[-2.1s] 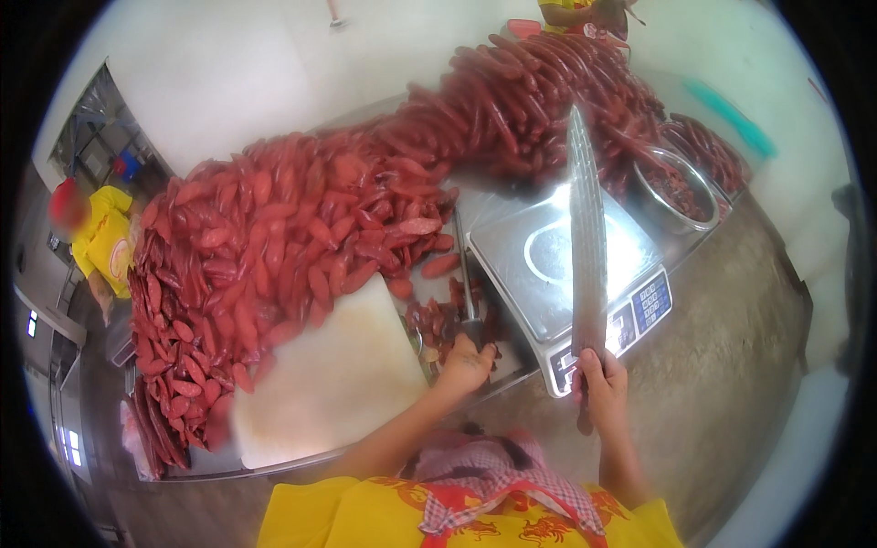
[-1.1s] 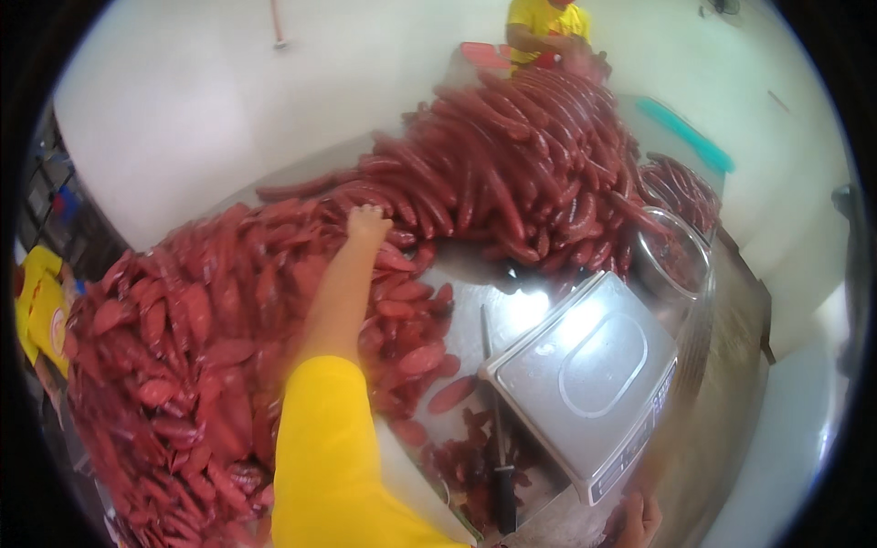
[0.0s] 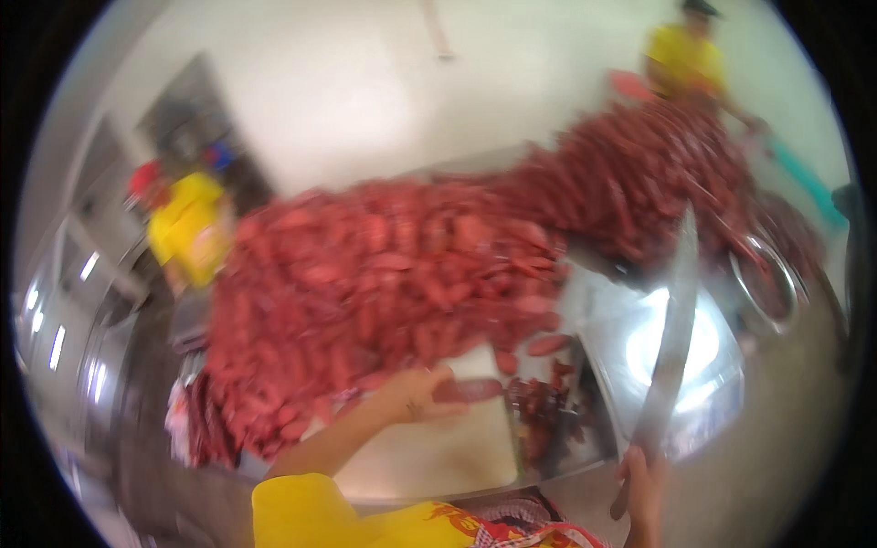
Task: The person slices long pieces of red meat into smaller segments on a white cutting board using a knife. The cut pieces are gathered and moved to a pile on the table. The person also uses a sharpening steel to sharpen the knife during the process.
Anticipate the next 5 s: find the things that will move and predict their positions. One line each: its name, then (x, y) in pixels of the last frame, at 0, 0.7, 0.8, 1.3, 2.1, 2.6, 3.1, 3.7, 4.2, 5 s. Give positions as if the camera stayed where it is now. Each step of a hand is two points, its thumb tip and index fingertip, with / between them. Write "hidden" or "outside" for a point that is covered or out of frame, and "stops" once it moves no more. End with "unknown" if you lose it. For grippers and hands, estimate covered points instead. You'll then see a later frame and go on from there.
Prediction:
long knife: (669, 363) (463, 402) (461, 424) (462, 459) (452, 470) (452, 475) (388, 453) (375, 453) (388, 466) (353, 461)
red sausage: (438, 393) (369, 454) (369, 454) (371, 456) (367, 458) (366, 457) stops
left hand: (465, 411)/(449, 379) (395, 458)/(387, 443) (398, 458)/(391, 446) (405, 467)/(397, 461) (399, 468)/(386, 460) (389, 467)/(376, 460) (378, 467)/(366, 462) (369, 468)/(357, 463) (366, 471)/(356, 465) (346, 471)/(336, 467)
right hand: (634, 447)/(628, 457) (519, 442)/(529, 459) (510, 444)/(524, 460) (513, 461)/(544, 465) (493, 482)/(520, 482) (509, 493)/(534, 493) (445, 478)/(460, 474) (423, 477)/(448, 476) (426, 484)/(455, 486) (395, 481)/(424, 486)

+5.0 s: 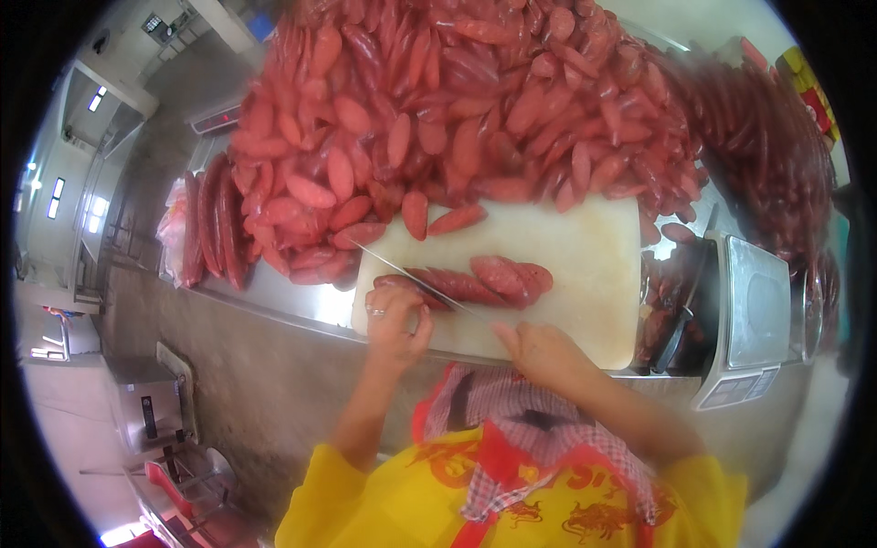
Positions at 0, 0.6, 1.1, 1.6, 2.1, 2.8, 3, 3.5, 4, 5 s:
long knife: (441, 296) (437, 300) (488, 344) (438, 307) (601, 336) (615, 189) (657, 131) (783, 290) (820, 314) (818, 397)
red sausage: (452, 288) (451, 288) (454, 289) (455, 287) (519, 287) (532, 62) (537, 8) hidden hidden hidden
red sausage: hidden hidden hidden hidden hidden hidden hidden hidden (670, 75) (757, 109)
left hand: (425, 309)/(419, 302) (419, 305)/(411, 297) (406, 304)/(399, 292) (405, 301)/(398, 294) (478, 246)/(472, 229) (550, 72)/(514, 32) (562, 5)/outside (565, 1)/outside (675, 63)/(662, 52) (739, 100)/(740, 124)
right hand: (503, 337)/(527, 349) (493, 339)/(519, 356) (555, 385)/(576, 391) (492, 342)/(519, 350) (638, 361)/(627, 407) (646, 205)/(629, 266) (681, 172)/(656, 222) (764, 367)/(737, 376) (794, 372)/(775, 376) (776, 449)/(751, 431)

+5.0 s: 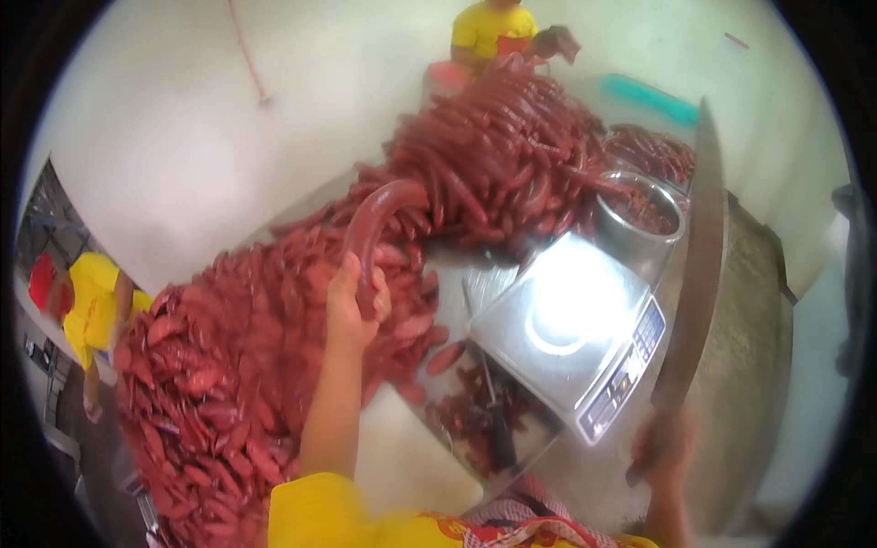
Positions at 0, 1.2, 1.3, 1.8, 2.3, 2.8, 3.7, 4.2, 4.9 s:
long knife: (696, 301) (457, 478) (454, 475) (412, 489) (459, 487) (392, 503) (358, 512) (404, 510) (381, 524)
red sausage: (370, 226) (371, 525) (371, 524) (366, 522) (367, 521) (364, 524) (358, 525) stops
left hand: (342, 255)/(374, 256) (407, 513)/(396, 516) (405, 511)/(396, 513) (395, 514)/(381, 516) (406, 512)/(390, 514) (390, 520)/(377, 523) (386, 526)/(374, 527) (381, 531)/(368, 534) (371, 540)/(359, 540)
right hand: (691, 405)/(649, 420) (507, 455)/(536, 434) (497, 450)/(527, 431) (451, 478)/(479, 463) (518, 474)/(541, 461) (432, 495)/(462, 483) (412, 506)/(418, 497) (450, 507)/(476, 492) (421, 519)/(450, 506)

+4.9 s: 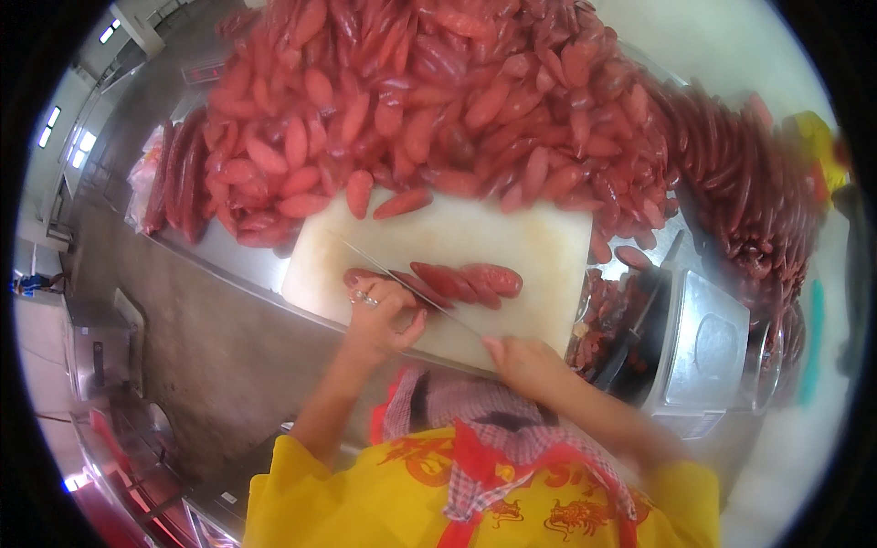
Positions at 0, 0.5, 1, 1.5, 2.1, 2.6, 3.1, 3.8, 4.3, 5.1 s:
long knife: (438, 308) (473, 347) (446, 331) (401, 299) (560, 313) (516, 353) (592, 143) (732, 328) (755, 358) (757, 375)
red sausage: (422, 285) (423, 285) (425, 282) (429, 281) (442, 279) (465, 268) (502, 20) hidden hidden hidden
long red sausage: hidden hidden hidden hidden hidden hidden hidden hidden (680, 123) (749, 170)
left hand: (414, 312)/(409, 302) (396, 304)/(388, 295) (384, 303)/(378, 293) (384, 305)/(378, 297) (393, 258)/(377, 241) (502, 288)/(436, 241) (544, 30)/outside (567, 17)/outside (671, 125)/(658, 111) (698, 173)/(688, 167)
right hand: (486, 345)/(508, 359) (532, 394)/(554, 404) (508, 377)/(527, 381) (454, 338)/(474, 358) (593, 360)/(564, 405) (552, 374)/(543, 415) (623, 210)/(587, 264) (723, 394)/(681, 408) (737, 408)/(708, 411) (732, 431)/(691, 430)

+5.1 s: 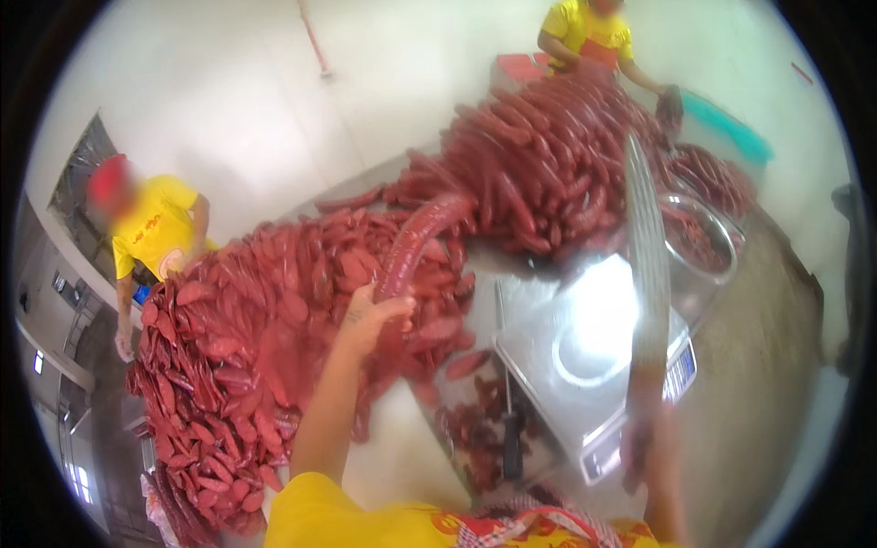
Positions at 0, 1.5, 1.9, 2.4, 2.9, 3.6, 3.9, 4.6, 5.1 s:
long knife: (651, 322) (794, 359) (795, 359) (753, 363) (430, 468) (409, 500) (396, 500) (398, 509) (356, 505)
long red sausage: (404, 256) (650, 369) (644, 368) (518, 401) (350, 519) (347, 518) (345, 519) (342, 521) (338, 519)
left hand: (408, 287)/(406, 283) (694, 289)/(678, 271) (672, 321)/(653, 292) (562, 401)/(517, 381) (378, 521)/(362, 503) (385, 518)/(373, 516) (383, 518)/(371, 515) (376, 522)/(364, 521) (372, 525)/(363, 522)
right hand: (672, 395)/(628, 437) (786, 425)/(749, 447) (787, 424)/(750, 444) (751, 439)/(706, 465) (501, 493)/(515, 505) (447, 502)/(483, 493) (442, 506)/(469, 499) (451, 519)/(468, 511) (405, 514)/(422, 506)

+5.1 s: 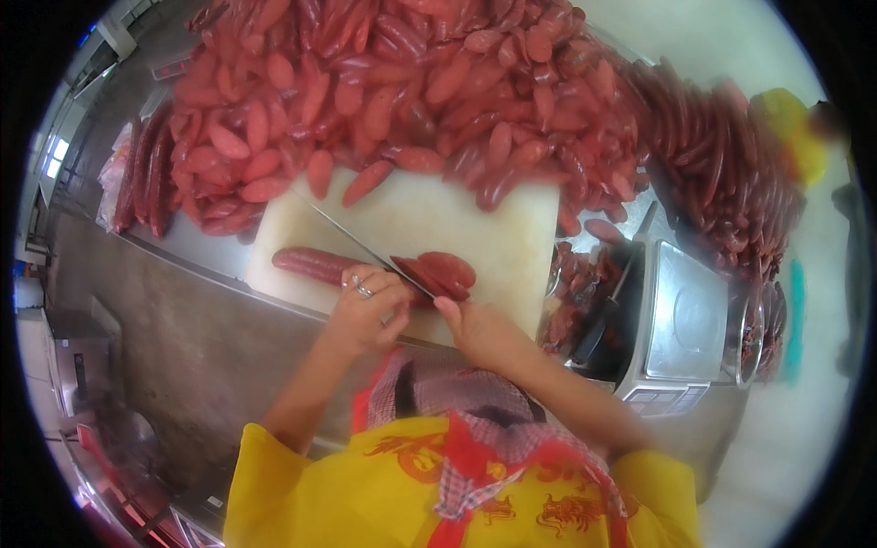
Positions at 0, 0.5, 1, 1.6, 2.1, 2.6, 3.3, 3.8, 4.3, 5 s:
long knife: (397, 271) (450, 322) (454, 340) (446, 339) (361, 272) (365, 291) (335, 275) (435, 285) (425, 319) (434, 336)
left hand: (402, 308)/(404, 298) (392, 304)/(390, 295) (377, 306)/(377, 294) (354, 298)/(352, 290) (350, 298)/(349, 288) (347, 302)/(343, 290) (332, 302)/(324, 285) (373, 305)/(362, 280) (376, 306)/(370, 288) (366, 300)/(362, 286)
right hand: (454, 320)/(464, 323) (501, 366)/(511, 363) (530, 403)/(544, 406) (511, 394)/(528, 393) (421, 323)/(441, 335) (421, 344)/(436, 343) (393, 323)/(422, 339) (492, 334)/(505, 352) (479, 370)/(498, 372) (491, 381)/(511, 384)

